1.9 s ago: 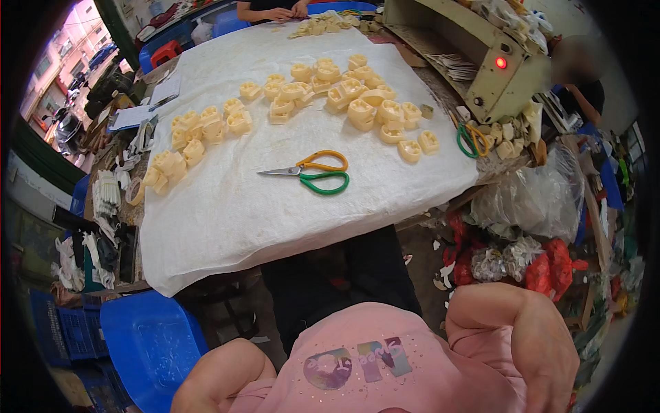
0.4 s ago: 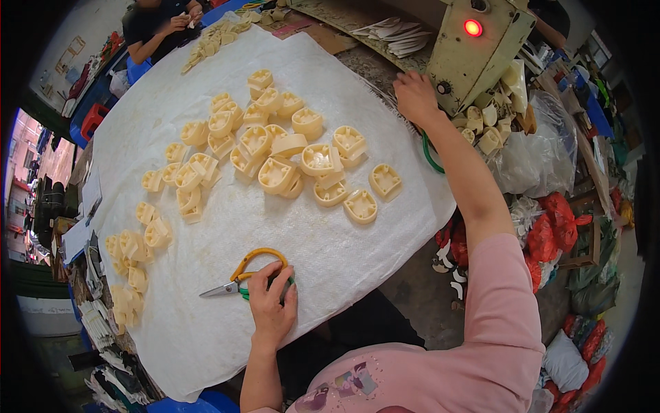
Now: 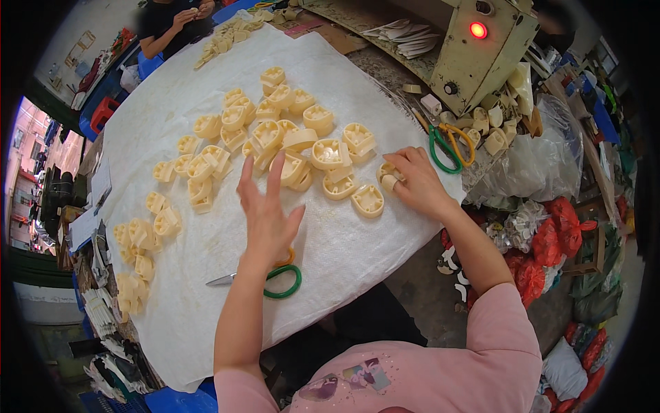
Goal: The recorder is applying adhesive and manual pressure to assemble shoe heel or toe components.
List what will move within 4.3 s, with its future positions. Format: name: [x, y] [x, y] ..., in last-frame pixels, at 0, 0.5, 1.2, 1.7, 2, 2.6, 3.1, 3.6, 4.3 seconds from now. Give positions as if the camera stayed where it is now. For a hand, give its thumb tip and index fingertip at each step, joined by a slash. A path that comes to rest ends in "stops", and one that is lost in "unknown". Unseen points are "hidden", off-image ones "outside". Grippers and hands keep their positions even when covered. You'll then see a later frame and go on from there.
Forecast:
scissors with green and yellow handles: [272, 276] [272, 276] [272, 276] [272, 276] [272, 276] [349, 247] [428, 165] stops
cream plastic heel block: [390, 174] [411, 156] [364, 134] [256, 198] [230, 222] stops
cream plastic heel block: [294, 170] [298, 169] [280, 166] [211, 248] [207, 253] stops
cream plastic heel block: [330, 155] [330, 155] [330, 155] [330, 155] [330, 155] [330, 155] [334, 160] [326, 157] [246, 287]
cream plastic heel block: [368, 200] [368, 200] [368, 200] [368, 200] [368, 200] [368, 200] [359, 203] [337, 182] [251, 254]
left hand: [296, 206]/[281, 156] [309, 186]/[298, 132] [299, 180]/[280, 134] [226, 262]/[208, 228] [235, 269]/[217, 233] [198, 251]/[176, 224] [329, 186]/[348, 136] [323, 177]/[334, 143] [267, 298]/[250, 272]
right hand: [396, 181]/[386, 156] [410, 158]/[407, 142] [370, 148]/[365, 112] [268, 208]/[246, 173] [252, 245]/[220, 219] [386, 260]/[370, 243] [356, 221]/[354, 181] [341, 195]/[333, 166] [268, 265]/[252, 244]

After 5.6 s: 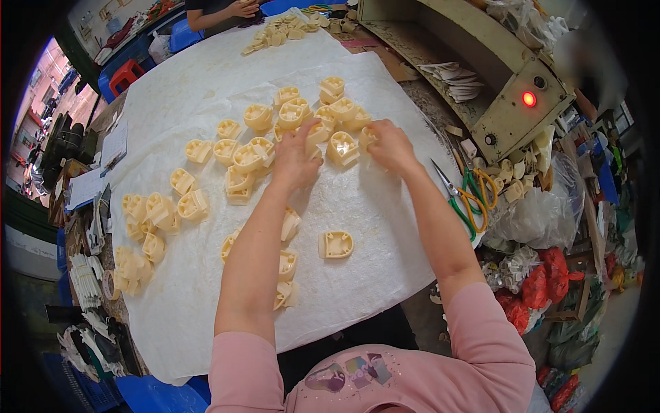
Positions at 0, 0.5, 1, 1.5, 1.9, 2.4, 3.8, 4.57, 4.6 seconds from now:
cream plastic heel block: [369, 137] [385, 147] [301, 207] [322, 234] stops
cream plastic heel block: [315, 135] [245, 161] [236, 285] [247, 294] stops
bunch of white cover strips: hidden hidden hidden hidden [451, 75] [447, 77] [294, 316] [268, 326] [267, 325]
left hand: [316, 163]/[315, 120] [272, 191]/[240, 129] [267, 309]/[233, 268] [254, 314]/[213, 295] [277, 333]/[242, 323] [282, 323]/[251, 314] [271, 343]/[258, 325] [280, 347]/[277, 337] [280, 346]/[278, 336]
right hand: [369, 149]/[363, 127] [386, 137]/[384, 120] [292, 240]/[281, 197] [298, 233]/[290, 173] [443, 82]/[447, 62] [449, 70]/[443, 63] [307, 345]/[291, 342] [312, 334]/[304, 328] [312, 335]/[304, 328]

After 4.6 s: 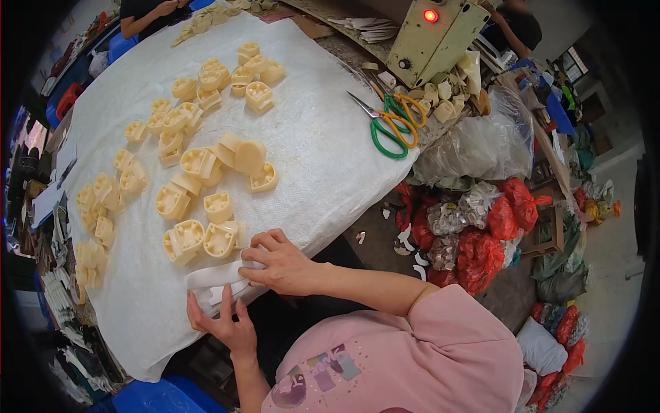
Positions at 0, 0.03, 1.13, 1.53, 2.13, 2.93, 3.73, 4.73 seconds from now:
blue plastic basin: [165, 398] [165, 398] [165, 398] [165, 398] [165, 398] [165, 398] outside outside
bunch of white cover strips: [219, 283] [217, 282] [228, 270] [228, 270] [206, 289] [206, 298] [200, 301] [200, 301]
white cover strip: hidden hidden hidden hidden hidden [231, 256] [256, 230] [242, 229]
left hand: [233, 302]/[225, 288] [233, 301]/[226, 287] [233, 300]/[223, 289] [233, 301]/[224, 288] [227, 301]/[222, 291] [216, 306]/[199, 295] [232, 400]/[227, 383] [217, 391]/[205, 393]
right hand: [260, 279]/[250, 272] [260, 279]/[249, 272] [400, 89]/[399, 68] [395, 93]/[392, 73] [253, 286]/[237, 275] [274, 243]/[252, 242] [285, 222]/[275, 219] [276, 218]/[264, 214]

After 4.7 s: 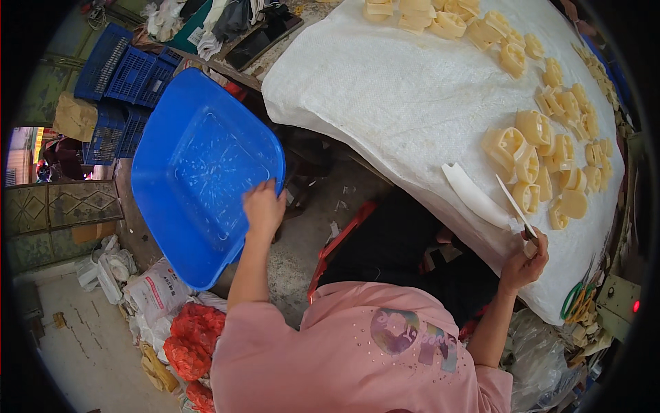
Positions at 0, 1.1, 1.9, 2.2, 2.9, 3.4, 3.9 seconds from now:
blue plastic basin: [206, 176] [252, 179] stops
cream plastic heel block: [572, 203] [572, 203] [572, 203] [572, 203] [572, 203] [572, 203] [575, 218]
bunch of white cover strips: [477, 198] [477, 198] [477, 198] [477, 198] [472, 192] [493, 200] [493, 200]
white cover strip: [516, 206] [500, 199] [505, 215] [503, 210] [550, 232] [491, 217] [499, 218]
left hand: [281, 192]/[270, 178] [496, 214]/[495, 220] [503, 236]/[501, 236] [496, 231]/[494, 233] [453, 186]/[442, 163] [499, 221]/[505, 212] [496, 206]/[508, 203]
right hand: [533, 243]/[539, 233] [501, 246]/[517, 236] [505, 247]/[509, 237] [502, 251]/[509, 243] [540, 252]/[548, 252] [502, 260]/[519, 246] [574, 225]/[587, 202]

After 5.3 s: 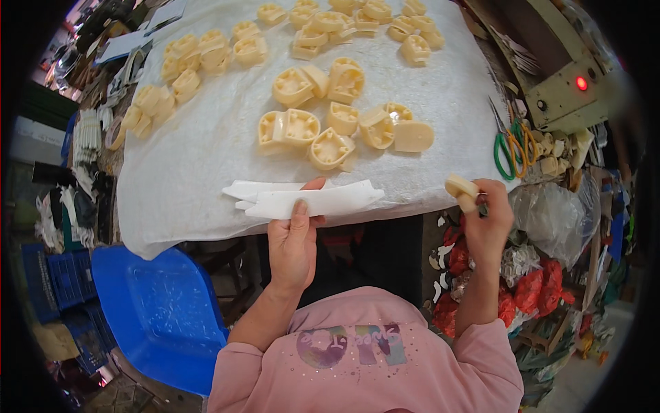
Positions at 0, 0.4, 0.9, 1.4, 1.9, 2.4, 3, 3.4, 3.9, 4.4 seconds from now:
cream plastic heel block: [462, 190] [345, 236] [340, 234] [337, 230] [340, 224] [345, 222] [350, 233] [349, 239] [355, 229] [350, 234]
white cover strip: [311, 201] [297, 214] [304, 218] [304, 221] [317, 215] [333, 215] [335, 219] [337, 225] [343, 221] [340, 231]
left hand: [297, 202]/[316, 181] [301, 214]/[323, 186] [300, 219]/[328, 191] [298, 223]/[324, 193] [294, 223]/[308, 208] [320, 225]/[331, 214] [314, 231]/[335, 202] [342, 245]/[358, 222] [325, 242]/[317, 211] [329, 241]/[328, 240]
right hand: [456, 199]/[469, 183] [360, 234]/[371, 217] [360, 226]/[358, 219] [350, 229]/[350, 218] [358, 238]/[349, 226] [363, 240]/[353, 233] [365, 241]/[355, 233] [360, 256]/[350, 245] [363, 247]/[360, 235] [365, 250]/[355, 236]

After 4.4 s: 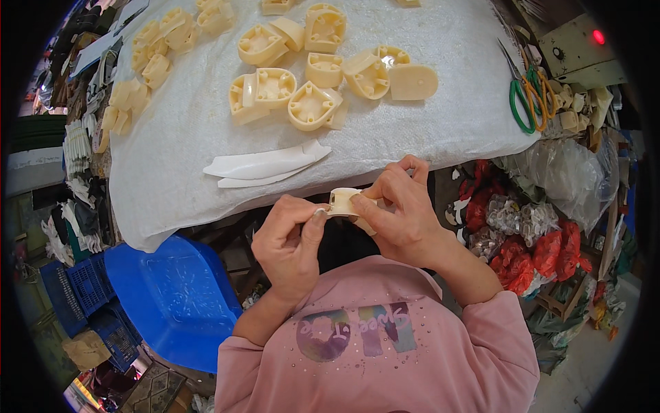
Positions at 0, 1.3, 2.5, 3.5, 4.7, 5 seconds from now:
cream plastic heel block: [348, 203] [357, 221] [364, 216] [356, 221] stops
white cover strip: [336, 199] [345, 209] [349, 200] [349, 198] [344, 214] [344, 210]
left hand: [324, 213]/[323, 211] [348, 221]/[343, 208] [357, 232]/[355, 226] [351, 236]/[348, 233] [350, 250]/[353, 249] [349, 243]/[352, 241]
right hand: [369, 218]/[354, 205] [374, 226]/[361, 210] [369, 230]/[366, 219] [370, 225]/[362, 210] [387, 220]/[371, 215] [386, 214]/[372, 208]

